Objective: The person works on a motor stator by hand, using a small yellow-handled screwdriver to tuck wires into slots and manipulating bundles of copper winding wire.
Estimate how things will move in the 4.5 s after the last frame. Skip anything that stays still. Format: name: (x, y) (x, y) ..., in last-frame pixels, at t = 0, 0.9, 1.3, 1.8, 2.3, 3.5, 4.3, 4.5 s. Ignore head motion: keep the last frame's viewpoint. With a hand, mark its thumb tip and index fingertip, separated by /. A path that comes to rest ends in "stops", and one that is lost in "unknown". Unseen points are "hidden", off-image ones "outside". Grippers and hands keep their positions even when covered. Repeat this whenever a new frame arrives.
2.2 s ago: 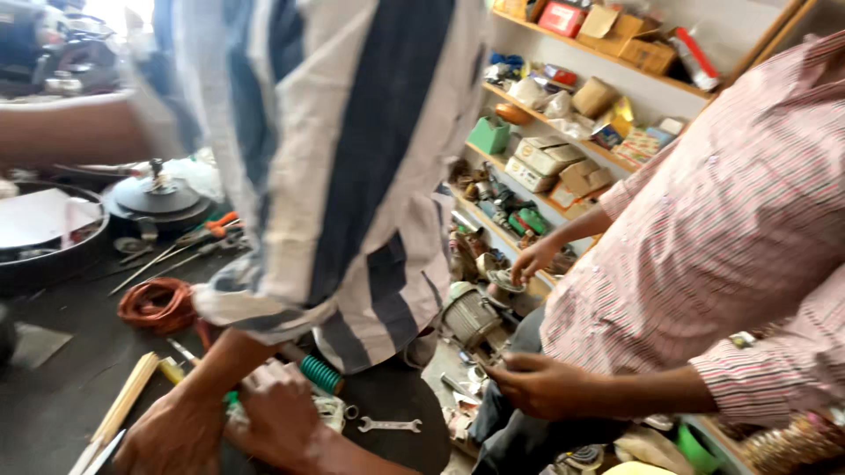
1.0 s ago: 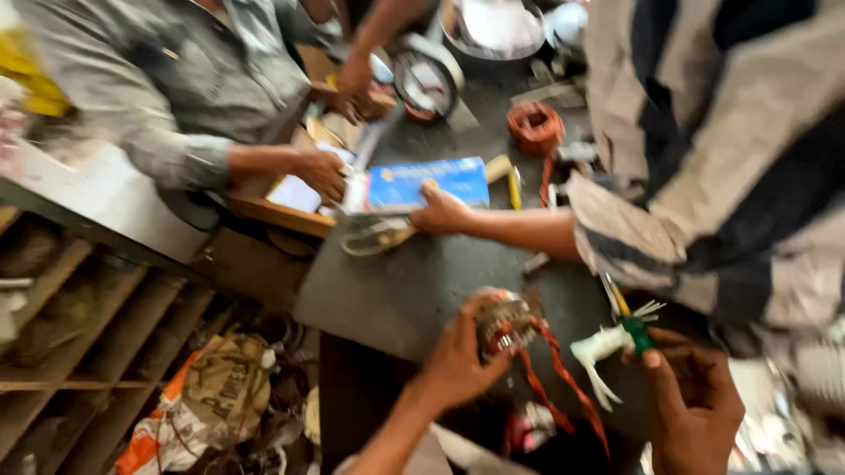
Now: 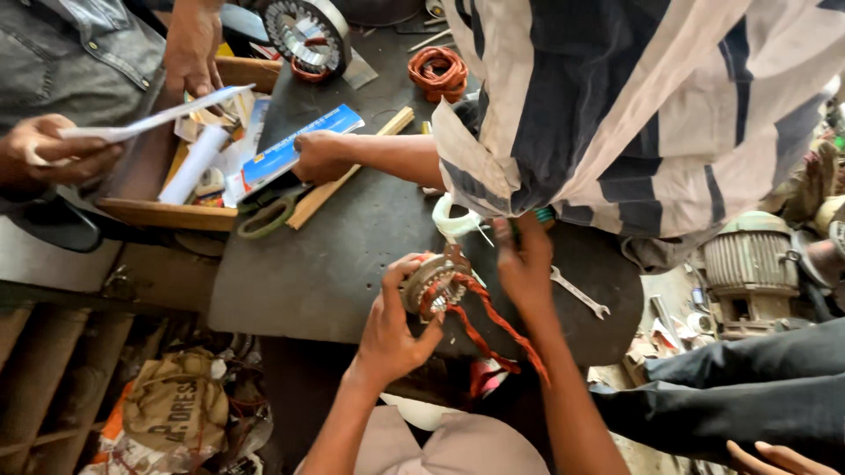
motor stator with copper wire bundles: (437, 285) (439, 292) (436, 292) (433, 287) (437, 291) (450, 291) (457, 283) (457, 282)
small yellow screwdriver: (426, 128) (426, 128) (426, 148) (519, 205) hidden (500, 346) (494, 337) (490, 339)
green-handled screwdriver: (567, 301) (539, 261) (478, 259) (478, 259) (463, 189) (472, 194) stops
coil of white sleeving: (459, 216) (458, 217) (458, 217) (458, 217) (443, 183) (450, 178) stops
left hand: (439, 315)/(415, 262) (435, 319)/(417, 271) (438, 320)/(414, 273) (432, 314)/(410, 269) (438, 317)/(415, 268) (464, 331)/(439, 274) (455, 325)/(458, 253) (454, 323)/(457, 252)
right hand: (499, 220)/(498, 208) (548, 284)/(553, 261) (420, 154)/(429, 137) (529, 206)/(522, 189) (458, 207)/(472, 175) (498, 352)/(506, 336) (488, 341)/(497, 331) (484, 344)/(495, 333)

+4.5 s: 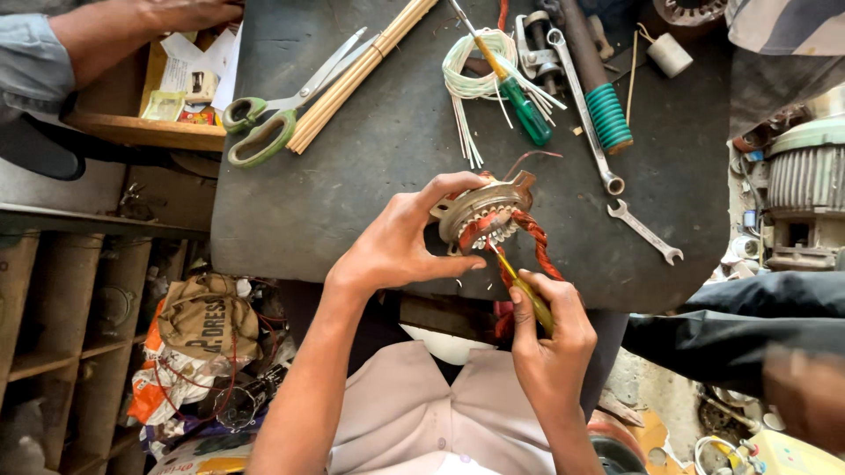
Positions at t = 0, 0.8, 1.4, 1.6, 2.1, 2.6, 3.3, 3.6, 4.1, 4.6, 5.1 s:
motor stator with copper wire bundles: (485, 216) (487, 220) (486, 223) (485, 227) (481, 226) (477, 226) (484, 236) (489, 233) (484, 228) (484, 226) (508, 225)
small yellow screwdriver: (524, 288) (525, 286) (531, 282) (523, 280) (515, 280) (521, 283) (543, 301) (522, 306) (525, 302) (528, 292) (549, 275)
left hand: (479, 267)/(485, 178) (478, 266)/(487, 184) (468, 264)/(487, 188) (469, 266)/(491, 188) (467, 263)/(485, 186) (475, 268)/(483, 184) (494, 292)/(492, 185) (503, 289)/(489, 175) (501, 287)/(487, 173) (498, 274)/(484, 175) (518, 274)/(503, 183)
right hand: (515, 290)/(529, 277) (531, 292)/(528, 276) (536, 292)/(535, 267) (528, 291)/(524, 266) (528, 283)/(511, 271) (528, 295)/(533, 281) (536, 291)/(545, 273) (511, 301)/(518, 283) (513, 294)/(521, 277) (517, 289)/(525, 269) (543, 274)/(552, 256)

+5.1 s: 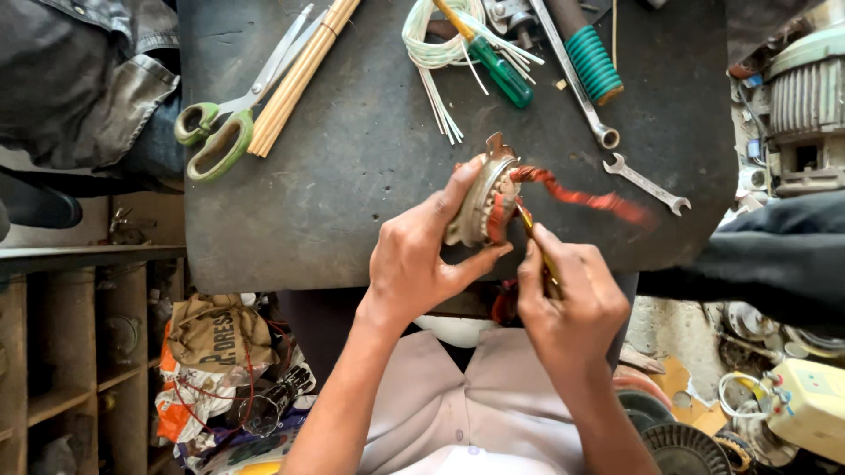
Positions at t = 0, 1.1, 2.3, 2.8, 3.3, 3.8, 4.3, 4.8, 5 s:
motor stator with copper wire bundles: (488, 199) (475, 193) (472, 194) (470, 192) (472, 193) (474, 197) (477, 190) stops
small yellow screwdriver: (540, 248) (526, 244) (542, 256) (535, 259) (528, 266) (531, 255) (538, 241) (523, 251) (524, 249)
left hand: (508, 250)/(474, 154) (496, 237)/(462, 141) (493, 239)/(454, 141) (496, 236)/(452, 140) (495, 238)/(453, 138) (498, 241)/(461, 145) (489, 235)/(468, 136) (492, 232)/(459, 130) (490, 231)/(460, 132)
right hand: (535, 245)/(541, 226) (525, 250)/(531, 225) (534, 250)/(539, 229) (528, 258)/(536, 237) (517, 259)/(523, 239) (524, 248)/(528, 228) (530, 230)/(536, 214) (514, 248)/(520, 228) (516, 247)/(520, 226)

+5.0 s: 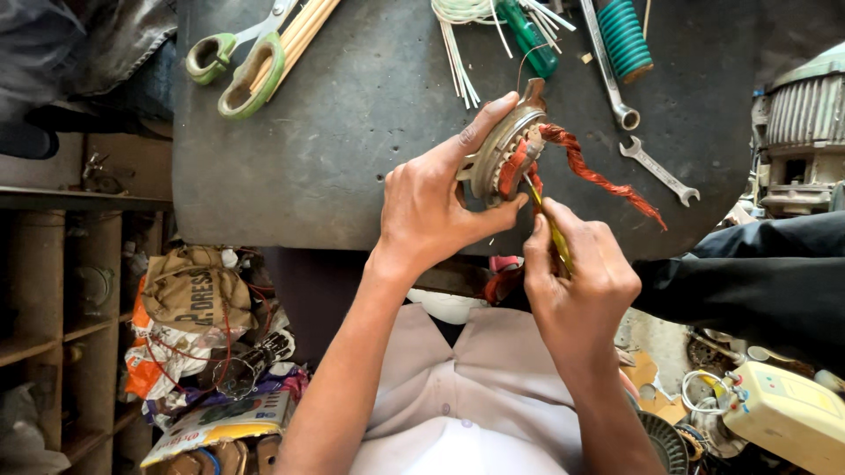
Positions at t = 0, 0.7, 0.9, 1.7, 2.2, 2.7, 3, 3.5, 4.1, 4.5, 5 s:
motor stator with copper wire bundles: (508, 154) (511, 156) (510, 155) (510, 157) (509, 152) (510, 153) (511, 146) (518, 138) stops
small yellow screwdriver: (551, 224) (558, 223) (556, 226) (558, 213) (545, 209) (564, 223) (574, 240) (560, 241) (554, 232) stops
right hand: (543, 222)/(551, 200) (552, 224)/(562, 202) (546, 220)/(555, 199) (548, 217)/(551, 193) (540, 214)/(550, 192) (554, 217)/(569, 201) (559, 237)/(576, 219) (547, 230)/(562, 226) (541, 222)/(558, 217) stops

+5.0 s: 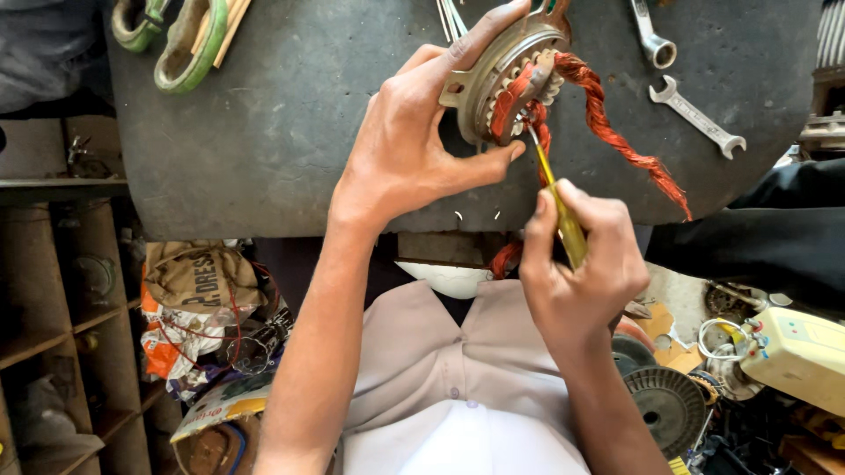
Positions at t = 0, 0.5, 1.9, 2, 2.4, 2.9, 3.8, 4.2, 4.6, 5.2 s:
motor stator with copper wire bundles: (511, 83) (520, 97) (515, 94) (513, 94) (514, 93) (511, 96) (515, 96) (512, 93) stops
small yellow screwdriver: (561, 206) (568, 182) (638, 166) (608, 193) (570, 204) (555, 176) (576, 212) (568, 214) (561, 213) (573, 210)
left hand: (509, 154)/(505, 5) (512, 163)/(514, 21) (509, 163)/(504, 23) (508, 162)/(506, 22) (510, 158)/(508, 18) (510, 161)/(502, 25) (516, 160)/(494, 30) (513, 158)/(487, 26) (516, 156)/(494, 22) (517, 156)/(497, 14)
right hand: (545, 197)/(565, 190) (558, 168)/(572, 168) (620, 154)/(642, 161) (599, 175)/(620, 183) (556, 183)/(572, 174) (535, 163)/(547, 147) (560, 191)/(576, 188) (550, 192)/(569, 191) (551, 195)/(569, 188) (557, 187)/(579, 180)

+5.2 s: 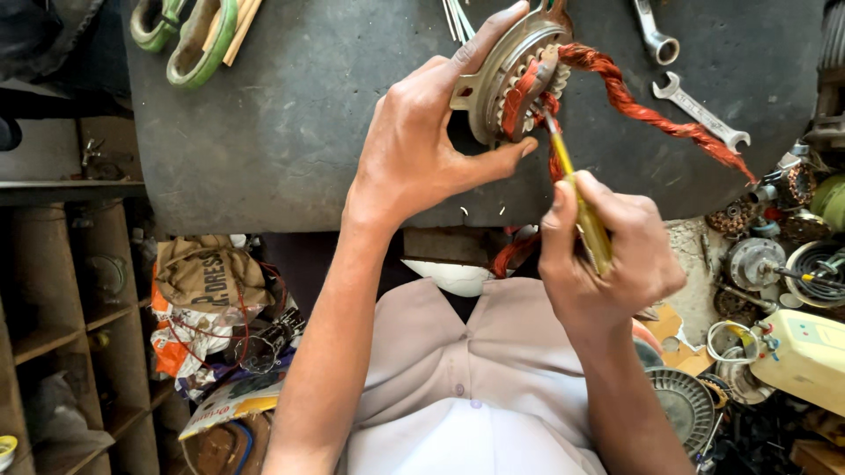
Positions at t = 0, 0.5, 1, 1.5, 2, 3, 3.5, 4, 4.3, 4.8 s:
small yellow screwdriver: (578, 202) (569, 197) (569, 195) (556, 193) (569, 171) (567, 181) (570, 176) (595, 155) (583, 196) (565, 190)
right hand: (562, 180)/(584, 171) (552, 181)/(571, 171) (555, 180)/(575, 176) (545, 187)/(549, 181) (555, 155)/(575, 148) (549, 161)/(565, 143) (552, 165)/(562, 136) (573, 135)/(591, 128) (561, 174)/(583, 165) (544, 173)/(569, 166)

